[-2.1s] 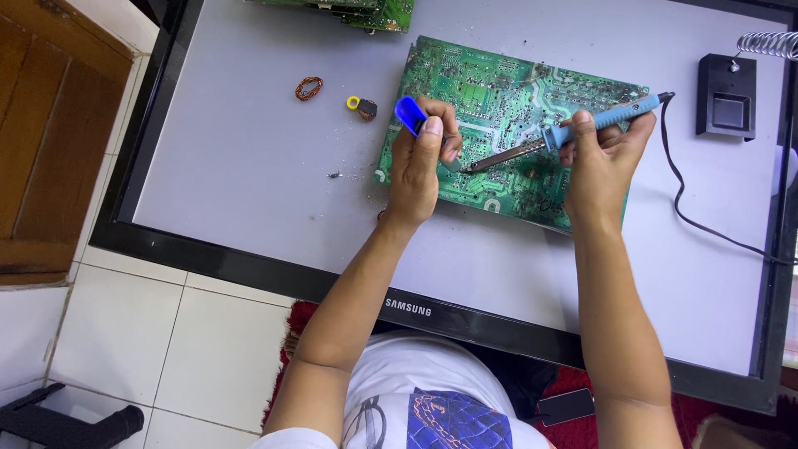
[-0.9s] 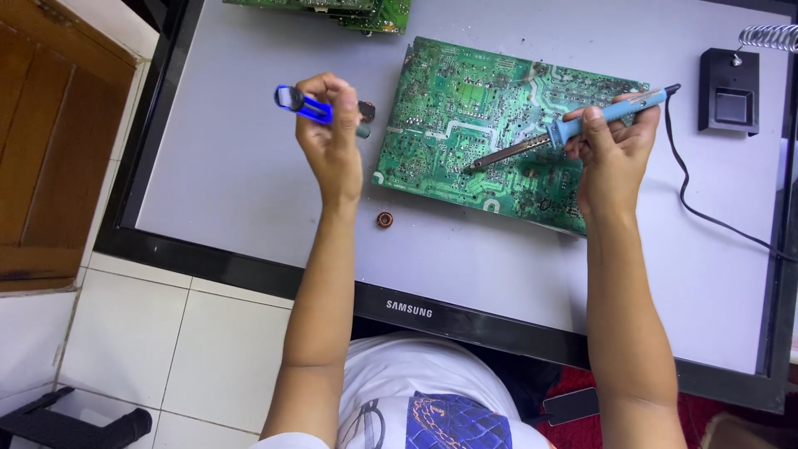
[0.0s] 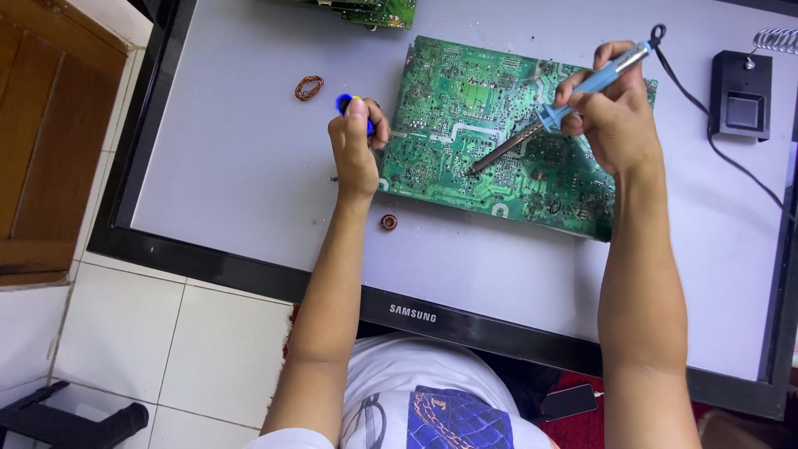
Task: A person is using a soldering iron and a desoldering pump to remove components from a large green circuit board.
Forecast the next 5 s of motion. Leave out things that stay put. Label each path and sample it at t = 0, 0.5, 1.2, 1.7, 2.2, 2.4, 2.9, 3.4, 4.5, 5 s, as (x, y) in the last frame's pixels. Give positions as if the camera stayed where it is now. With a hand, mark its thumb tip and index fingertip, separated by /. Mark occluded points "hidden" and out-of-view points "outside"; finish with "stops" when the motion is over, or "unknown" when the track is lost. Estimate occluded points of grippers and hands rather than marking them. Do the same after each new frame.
light blue soldering iron: (556, 114) (522, 93) (525, 118) (556, 141) (607, 138) (611, 139) (613, 138) (572, 144) stops
blue desoldering pump: (362, 121) (362, 118) (361, 123) (356, 123) (429, 138) (439, 137) (451, 134) (338, 130) (359, 132) (363, 116)
left hand: (360, 104)/(385, 141) (369, 107)/(387, 113) (369, 111)/(384, 117) (363, 110)/(378, 113) (440, 126)/(460, 132) (454, 127)/(471, 130) (482, 132)/(480, 113) (347, 110)/(348, 111) (350, 115)/(381, 143) (372, 105)/(390, 112)
right hand: (572, 103)/(601, 64) (546, 82)/(542, 29) (553, 115)/(548, 65) (582, 140)/(604, 111) (638, 122)/(664, 111) (642, 123)/(667, 110) (645, 123)/(672, 110) (599, 123)/(622, 118) (590, 110)/(623, 111) (598, 112)/(624, 115)

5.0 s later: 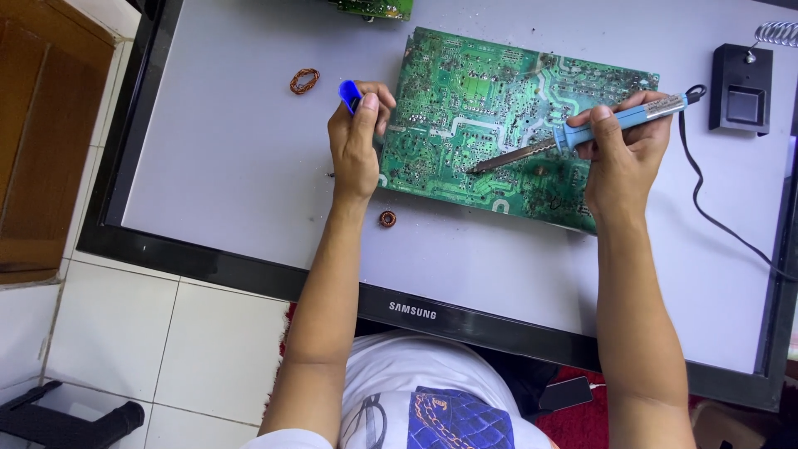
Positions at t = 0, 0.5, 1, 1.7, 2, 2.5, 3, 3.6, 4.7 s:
light blue soldering iron: (571, 136) (568, 143) (551, 160) (551, 154) (557, 143) (560, 145) (596, 136) (641, 121) (576, 128)
blue desoldering pump: (362, 110) (360, 117) (357, 119) (356, 118) (357, 120) (403, 135) (448, 141) (414, 137) (358, 128)
left hand: (370, 99)/(389, 106) (371, 104)/(389, 106) (369, 107)/(388, 112) (369, 106)/(384, 109) (367, 106)/(383, 96) (416, 121)/(434, 109) (463, 132)/(483, 128) (452, 126)/(441, 109) (343, 123)/(383, 135)
right hand: (601, 106)/(627, 108) (600, 110)/(632, 115) (560, 154)/(601, 140) (559, 144)/(599, 129) (568, 120)/(610, 106) (572, 122)/(613, 115) (621, 105)/(664, 104) (689, 84)/(727, 90) (594, 119)/(616, 101)

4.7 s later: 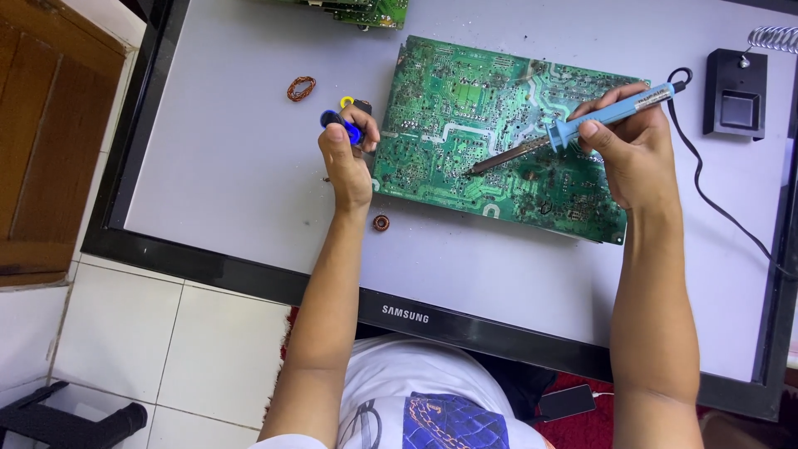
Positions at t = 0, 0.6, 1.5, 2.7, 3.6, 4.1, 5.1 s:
light blue soldering iron: (565, 132) (559, 155) (558, 152) (562, 126) (515, 82) (503, 82) (545, 105)
blue desoldering pump: (349, 132) (346, 126) (346, 122) (333, 129) (342, 128) stops
left hand: (333, 128)/(375, 139) (345, 116)/(374, 138) (352, 112)/(370, 121) (335, 119)/(349, 127) (347, 118)/(362, 130) stops
right hand: (582, 124)/(604, 106) (583, 161)/(598, 140) (576, 159)/(594, 138) (580, 108)/(611, 98) (524, 64)/(531, 37) (515, 63)/(515, 32) (559, 92)/(580, 61)

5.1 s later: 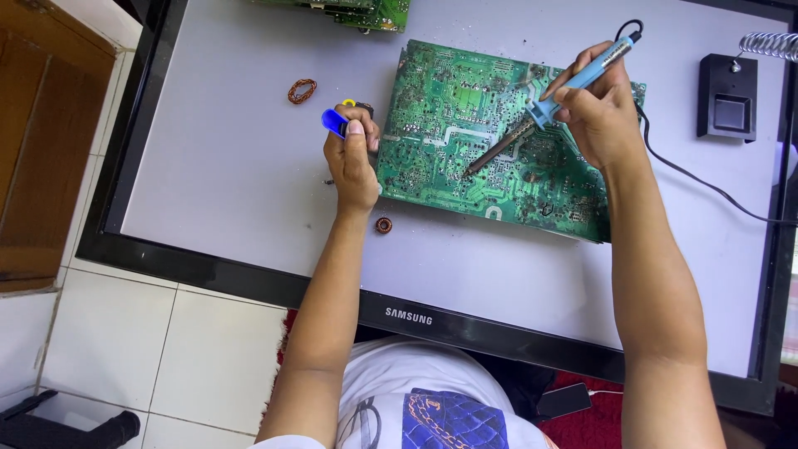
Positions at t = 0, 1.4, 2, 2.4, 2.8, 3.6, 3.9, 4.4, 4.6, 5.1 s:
light blue soldering iron: (545, 110) (570, 157) (567, 157) (569, 163) (565, 165) (548, 187) (560, 175) (555, 181) (562, 177) (583, 172)
blue desoldering pump: (349, 132) (348, 132) (351, 134) (350, 136) (351, 138) (350, 139) (349, 139) (329, 134) (394, 135) (442, 138)
left hand: (355, 122)/(369, 133) (356, 123)/(372, 133) (359, 125)/(374, 135) (358, 128)/(373, 137) (359, 128)/(374, 138) (357, 129)/(372, 140) (355, 130)/(371, 140) (342, 124)/(359, 125) (410, 125)/(426, 133) (456, 133)/(471, 142)
right hand: (559, 97)/(580, 67) (594, 141)/(631, 138) (593, 140)/(630, 139) (595, 141)/(633, 145) (592, 142)/(653, 135) (571, 191)/(615, 189) (582, 171)/(627, 161) (571, 179)/(614, 171) (583, 171)/(622, 166) (609, 166)/(648, 163)

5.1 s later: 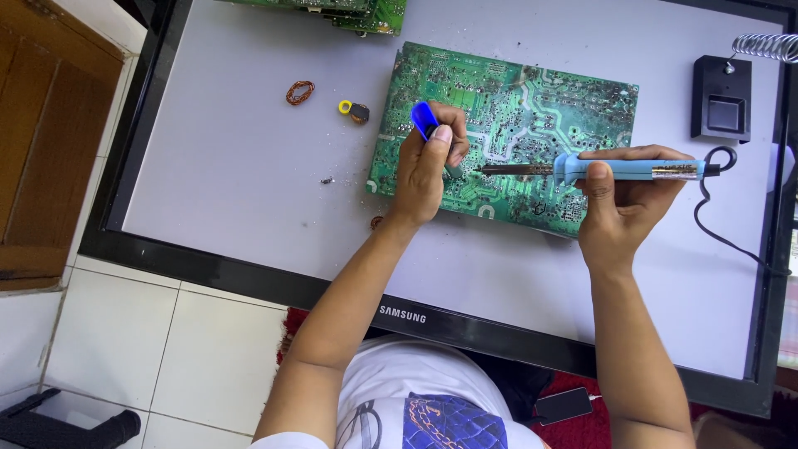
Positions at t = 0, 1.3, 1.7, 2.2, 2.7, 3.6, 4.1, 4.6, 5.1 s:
light blue soldering iron: (574, 168) (557, 160) (532, 178) (545, 174) (571, 166) (597, 168) (577, 166) (562, 165) (549, 179)
blue desoldering pump: (434, 135) (334, 122) (342, 126) (338, 123) (329, 126) (462, 140) (330, 115) (330, 127) (349, 122)
left hand: (447, 129)/(463, 139) (332, 112)/(360, 125) (323, 105)/(362, 142) (346, 111)/(369, 113) (333, 108)/(355, 99) (512, 165)/(487, 113) (367, 93)/(342, 79) (313, 111)/(344, 115) (344, 97)/(373, 120)
right hand: (599, 162)/(637, 159) (573, 153)/(611, 145) (548, 181)/(576, 169) (566, 169)/(599, 161) (594, 161)/(634, 157) (621, 160)/(658, 158) (604, 157)/(643, 152) (587, 154)/(623, 153) (569, 170)/(620, 170)

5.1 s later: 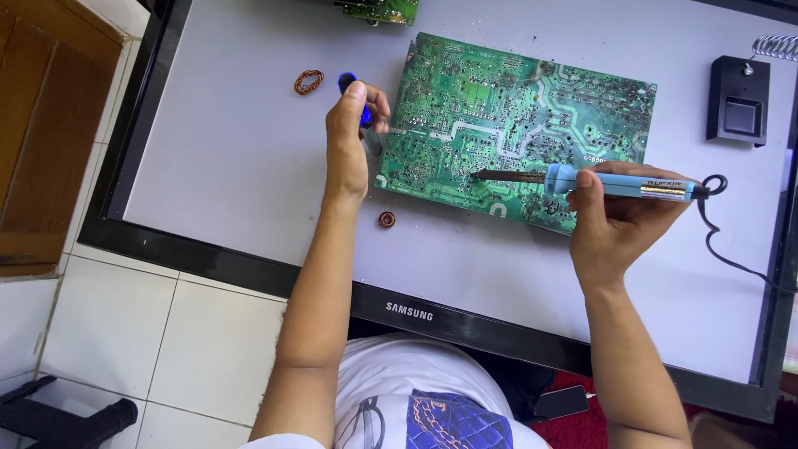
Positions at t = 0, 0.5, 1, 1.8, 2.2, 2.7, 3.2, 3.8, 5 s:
light blue soldering iron: (566, 180) (562, 186) (565, 186) (583, 181) (603, 176) (586, 168) (591, 166) (583, 166) (580, 160)
blue desoldering pump: (362, 115) (370, 113) (342, 112) (449, 128) (459, 135) (341, 107) (350, 117) (359, 105) (349, 107)
left hand: (358, 89)/(386, 114) (380, 107)/(397, 108) (349, 102)/(361, 104) (460, 121)/(476, 125) (494, 134)/(489, 116) (371, 87)/(352, 76) (330, 102)/(364, 126) (367, 98)/(390, 109) (357, 97)/(379, 100)
right hand: (587, 170)/(640, 172) (583, 181)/(634, 194) (588, 180)/(640, 186) (612, 173)/(661, 176) (639, 166)/(688, 170) (619, 156)/(651, 164) (624, 153)/(654, 160) (617, 153)/(650, 158) (599, 160)/(634, 143)

